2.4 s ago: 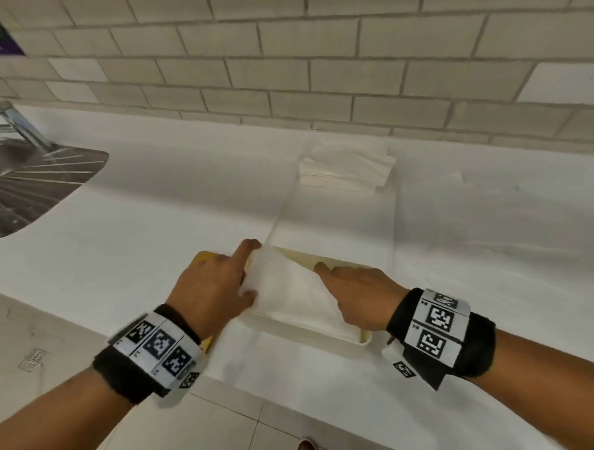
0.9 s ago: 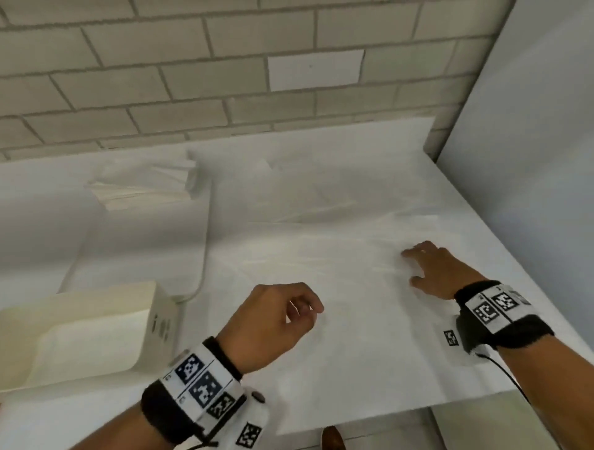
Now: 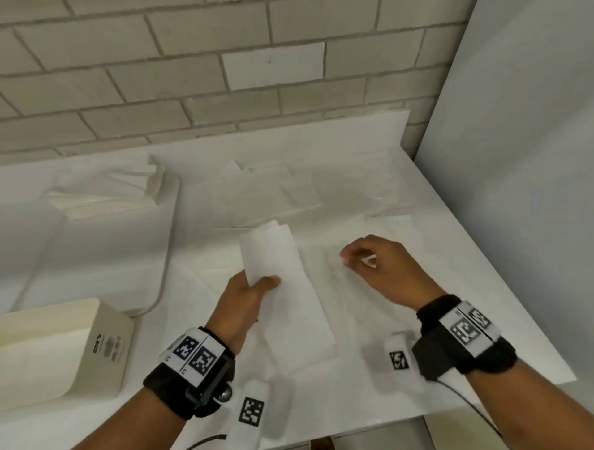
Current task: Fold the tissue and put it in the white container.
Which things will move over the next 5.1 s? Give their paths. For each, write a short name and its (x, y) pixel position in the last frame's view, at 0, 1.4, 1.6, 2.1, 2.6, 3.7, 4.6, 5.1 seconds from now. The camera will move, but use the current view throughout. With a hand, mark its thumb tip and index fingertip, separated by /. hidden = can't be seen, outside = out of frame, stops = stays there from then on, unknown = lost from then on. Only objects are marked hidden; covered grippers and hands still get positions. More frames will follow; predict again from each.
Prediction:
white tissue: (288, 295) (293, 318) (295, 320) (279, 302) (280, 270) outside (32, 368) (32, 368)
left hand: (276, 277)/(281, 272) (294, 298)/(299, 293) (292, 305)/(301, 297) (270, 287)/(276, 272) (269, 268)/(280, 258) outside outside (235, 374)/(243, 375)
right hand: (347, 259)/(340, 253) (296, 276)/(299, 274) (291, 263)/(295, 263) (293, 281)/(284, 272) (286, 290)/(284, 255) (63, 341)/(22, 321) outside (339, 295)/(323, 262)

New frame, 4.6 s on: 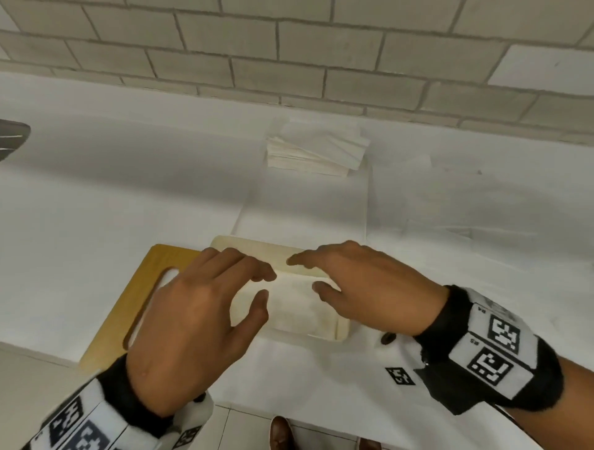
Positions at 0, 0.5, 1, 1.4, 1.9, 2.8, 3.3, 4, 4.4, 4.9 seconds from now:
white tissue: hidden hidden outside outside (543, 306) (590, 341) (515, 319) (518, 337) (517, 348) (522, 351)
left hand: (265, 296)/(272, 284) (540, 399)/(561, 408) outside outside (562, 316)/(524, 283) (586, 350)/(527, 327) (502, 294)/(497, 289) (503, 308)/(509, 309) (498, 316)/(505, 318) (494, 313)/(501, 314)
right hand: (313, 277)/(284, 250) (574, 345)/(549, 300) outside outside (584, 388)/(567, 332) outside outside outside (557, 337)/(551, 309) (530, 314)/(520, 286)

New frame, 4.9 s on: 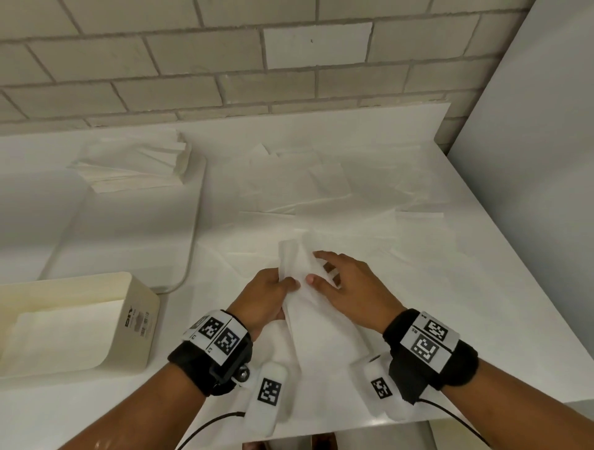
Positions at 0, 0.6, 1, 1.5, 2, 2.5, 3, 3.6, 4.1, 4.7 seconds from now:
white tissue: (317, 311) (289, 276) (289, 280) (341, 323) (322, 298) (324, 275) (230, 246) outside (58, 339) (77, 332)
left hand: (294, 283)/(306, 280) (296, 247)/(303, 248) (290, 258)/(283, 256) (340, 260)/(350, 268) (324, 284)/(333, 278) (317, 284)/(327, 278) (227, 244)/(227, 225) outside outside outside
right hand: (307, 276)/(311, 250) (315, 234)/(290, 242) (384, 306)/(389, 265) (316, 304)/(335, 245) (337, 288)/(336, 275) (332, 290)/(334, 259) (277, 278)/(273, 256) (46, 305)/(22, 284) (115, 320)/(105, 307) (42, 310)/outside

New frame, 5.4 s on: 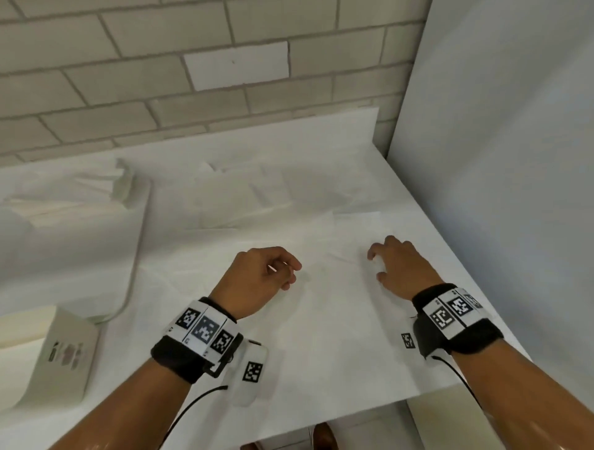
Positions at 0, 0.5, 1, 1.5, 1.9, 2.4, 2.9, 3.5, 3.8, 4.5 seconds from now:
white tissue: hidden (372, 288) (318, 226) (232, 302) (254, 307) (287, 317) (266, 311) (266, 300) (262, 293) (259, 278)
left hand: (285, 271)/(299, 273) (312, 273)/(321, 264) (336, 215)/(329, 200) (223, 272)/(235, 276) (230, 278)/(249, 278) (265, 279)/(284, 269) (251, 271)/(243, 237) (247, 239)/(246, 267) (240, 247)/(252, 253) (244, 246)/(260, 233)
right hand: (382, 271)/(371, 256) (391, 228)/(380, 216) (352, 191)/(356, 161) (357, 293)/(366, 277) (358, 262)/(363, 266) (295, 266)/(287, 265) (291, 280)/(282, 284) (294, 275)/(280, 276) (289, 259)/(284, 257) (278, 239)/(289, 225)

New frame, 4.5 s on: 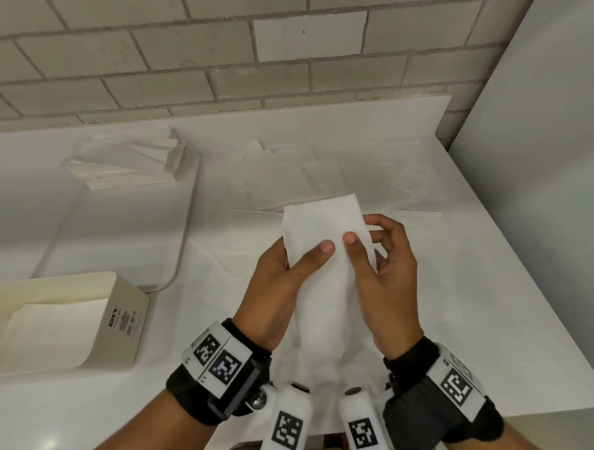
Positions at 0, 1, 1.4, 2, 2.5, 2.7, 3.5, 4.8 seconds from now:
white tissue: (327, 274) (291, 280) (331, 313) (365, 318) (395, 309) (402, 289) (342, 259) (56, 332)
left hand: (318, 238)/(329, 225) (284, 251)/(292, 253) (316, 250)/(352, 267) (362, 287)/(372, 282) (392, 286)/(400, 281) (399, 263)/(414, 257) (347, 262)/(353, 245) outside/(9, 350)
right hand: (351, 234)/(364, 220) (417, 289)/(423, 287) (337, 348)/(342, 335) (391, 315)/(382, 276) (411, 312)/(436, 255) (415, 298)/(445, 239) (381, 292)/(377, 274) (94, 336)/(77, 304)

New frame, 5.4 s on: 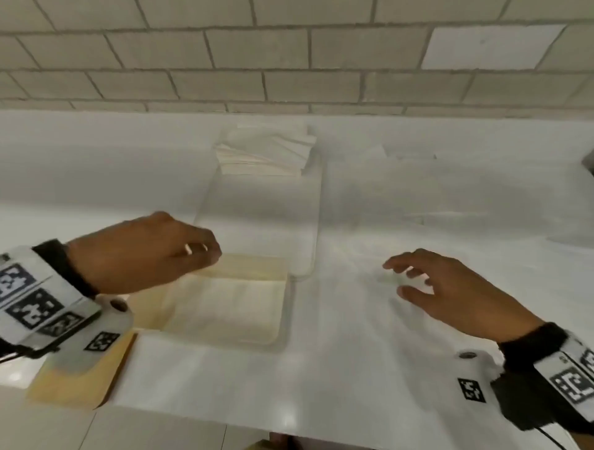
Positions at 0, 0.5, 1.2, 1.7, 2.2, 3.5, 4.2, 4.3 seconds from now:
white tissue: hidden hidden (354, 324) (375, 337) (354, 286) (426, 317) (418, 327) (422, 337)
left hand: (221, 254)/(221, 263) (436, 312)/(456, 324) (340, 272)/(347, 269) (357, 298)/(364, 301) (336, 256)/(345, 250) (413, 294)/(420, 276) (403, 305)/(408, 291) (409, 310)/(411, 299)
right hand: (394, 290)/(377, 271) (450, 305)/(422, 289) (437, 337)/(429, 304) (473, 324)/(465, 318) (433, 358)/(415, 327) (442, 313)/(452, 275) (440, 320)/(443, 286) (442, 326)/(440, 300)

